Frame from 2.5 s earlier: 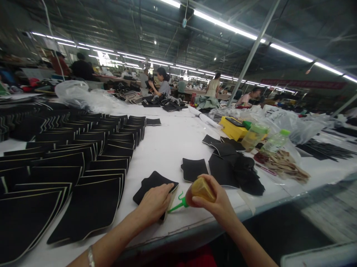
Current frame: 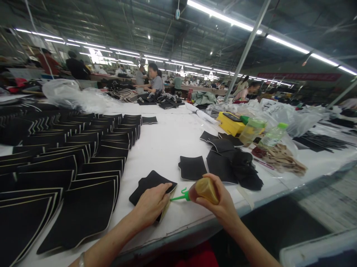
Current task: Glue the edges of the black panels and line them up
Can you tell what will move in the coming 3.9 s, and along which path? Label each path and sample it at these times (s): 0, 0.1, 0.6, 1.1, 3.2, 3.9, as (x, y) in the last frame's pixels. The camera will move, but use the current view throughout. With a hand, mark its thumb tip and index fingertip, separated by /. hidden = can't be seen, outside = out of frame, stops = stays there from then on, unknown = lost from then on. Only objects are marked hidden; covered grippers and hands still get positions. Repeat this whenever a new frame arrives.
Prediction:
glue squeeze bottle with green nozzle: (202, 191) (204, 187) (205, 183) (219, 187) hidden outside
stack of black panels: (152, 189) (152, 189) (152, 189) (159, 196) (150, 119) (150, 119)
stack of black panels: (192, 168) (192, 168) (192, 168) (192, 168) (192, 168) (178, 189)
left hand: (167, 193)/(173, 184) (167, 193)/(173, 184) (167, 193)/(173, 184) (155, 183)/(158, 176) (187, 131)/(185, 132) (187, 208)/(188, 195)
right hand: (197, 193)/(205, 175) (197, 192)/(205, 175) (199, 186)/(208, 171) (223, 179)/(217, 178) unknown

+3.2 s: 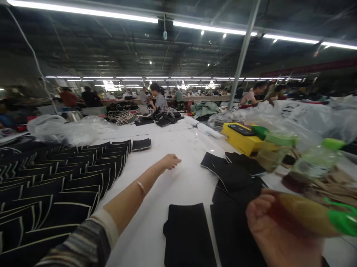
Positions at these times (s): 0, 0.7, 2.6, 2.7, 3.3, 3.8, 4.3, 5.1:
stack of black panels: (187, 236) outside outside outside outside outside outside outside
left hand: (180, 162)/(178, 162) outside outside outside outside outside outside outside

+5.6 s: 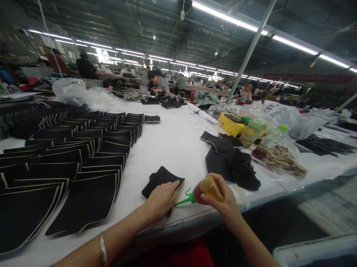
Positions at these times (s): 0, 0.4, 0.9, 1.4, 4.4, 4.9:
glue squeeze bottle with green nozzle: (207, 191) (208, 192) (208, 194) (214, 182) hidden (249, 163)
stack of black panels: (162, 184) (162, 185) (162, 184) (162, 184) (153, 118) (153, 119)
left hand: (176, 191)/(180, 183) (176, 191)/(181, 183) (177, 190)/(181, 183) (176, 190)/(181, 183) (154, 118)/(154, 120) (206, 144)/(204, 136)
right hand: (201, 196)/(207, 179) (203, 196)/(208, 179) (205, 194)/(210, 177) (208, 185)/(215, 171) unknown

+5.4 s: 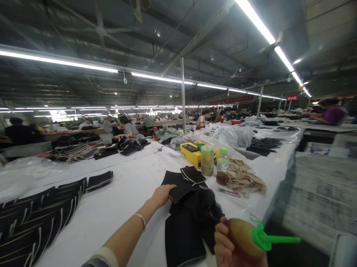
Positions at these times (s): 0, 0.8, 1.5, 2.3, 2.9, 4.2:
glue squeeze bottle with green nozzle: (206, 229) outside outside outside outside outside
stack of black panels: (173, 182) outside outside outside outside outside
left hand: (167, 193)/(177, 187) outside outside outside outside outside

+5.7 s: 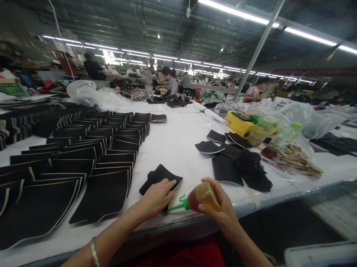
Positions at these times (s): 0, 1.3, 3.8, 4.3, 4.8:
glue squeeze bottle with green nozzle: (202, 197) (211, 181) hidden hidden (262, 160)
stack of black panels: (161, 184) (159, 183) (160, 116) stops
stack of black panels: (209, 148) (209, 148) (209, 148) (209, 148) (211, 155)
left hand: (173, 189)/(178, 181) (172, 188)/(178, 181) (162, 109)/(161, 112) (179, 118)/(178, 120) (213, 165)/(210, 155)
right hand: (200, 200)/(204, 179) (210, 183)/(213, 171) unknown

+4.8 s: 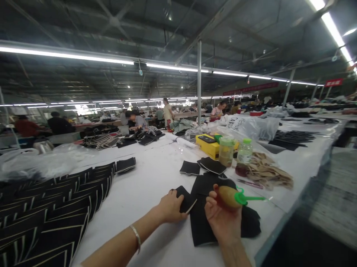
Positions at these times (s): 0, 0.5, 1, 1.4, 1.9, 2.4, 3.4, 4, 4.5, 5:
glue squeeze bottle with green nozzle: (229, 198) (220, 199) (220, 239) (229, 253) (229, 255) (202, 266) outside (158, 251) (158, 261) (158, 264)
stack of black panels: (185, 200) outside outside outside outside outside stops
left hand: (187, 217)/(183, 200) outside outside outside outside outside outside outside outside outside
right hand: (238, 198)/(218, 186) (233, 196)/(209, 189) (234, 230)/(207, 220) (243, 243)/(213, 231) (241, 248)/(216, 235) outside/(205, 230) outside/(145, 243) (146, 266)/(158, 227) outside/(157, 232) outside/(156, 240)

